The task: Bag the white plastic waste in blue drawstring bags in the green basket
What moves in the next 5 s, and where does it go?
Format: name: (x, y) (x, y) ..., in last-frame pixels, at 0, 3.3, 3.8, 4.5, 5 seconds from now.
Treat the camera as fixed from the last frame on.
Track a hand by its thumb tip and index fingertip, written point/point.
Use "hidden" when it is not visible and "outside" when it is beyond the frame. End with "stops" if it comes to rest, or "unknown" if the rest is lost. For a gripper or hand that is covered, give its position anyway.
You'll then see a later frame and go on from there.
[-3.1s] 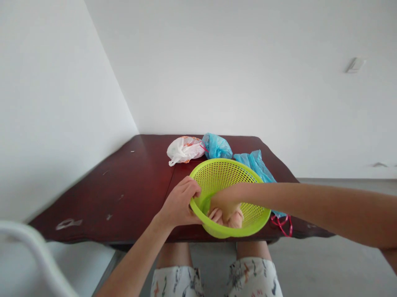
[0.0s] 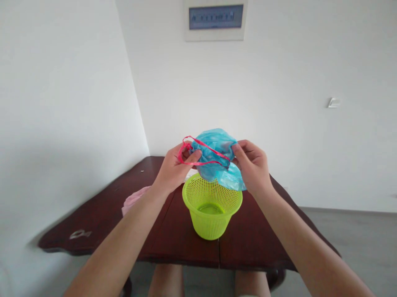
blue drawstring bag: (215, 157) (207, 200) (215, 198) (214, 202) (215, 198)
left hand: (204, 150)/(199, 155) (182, 187)/(182, 177) (197, 183)/(197, 182) (188, 181)/(191, 184) (187, 212)/(188, 196)
right hand: (231, 144)/(230, 152) (207, 211)/(208, 204) (230, 189)/(226, 181) (235, 189)/(233, 183) (247, 208)/(244, 209)

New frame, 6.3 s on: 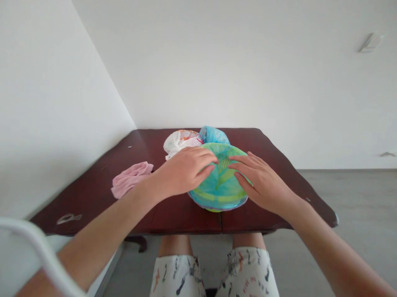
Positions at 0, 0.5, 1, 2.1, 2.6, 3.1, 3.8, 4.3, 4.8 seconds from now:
white plastic bag with orange print: (181, 142) (181, 142) (181, 142) (185, 144) (172, 134) (199, 102) (219, 177) (219, 179) (218, 182)

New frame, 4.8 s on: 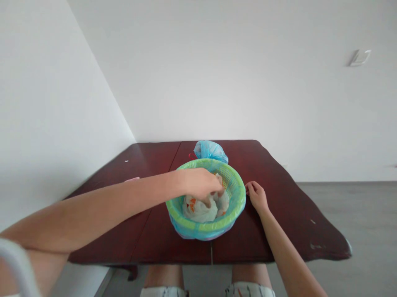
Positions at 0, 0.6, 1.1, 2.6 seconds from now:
left hand: (215, 206)/(220, 202) (162, 213)/(164, 216) (161, 220)/(163, 217) (172, 225)/(180, 220)

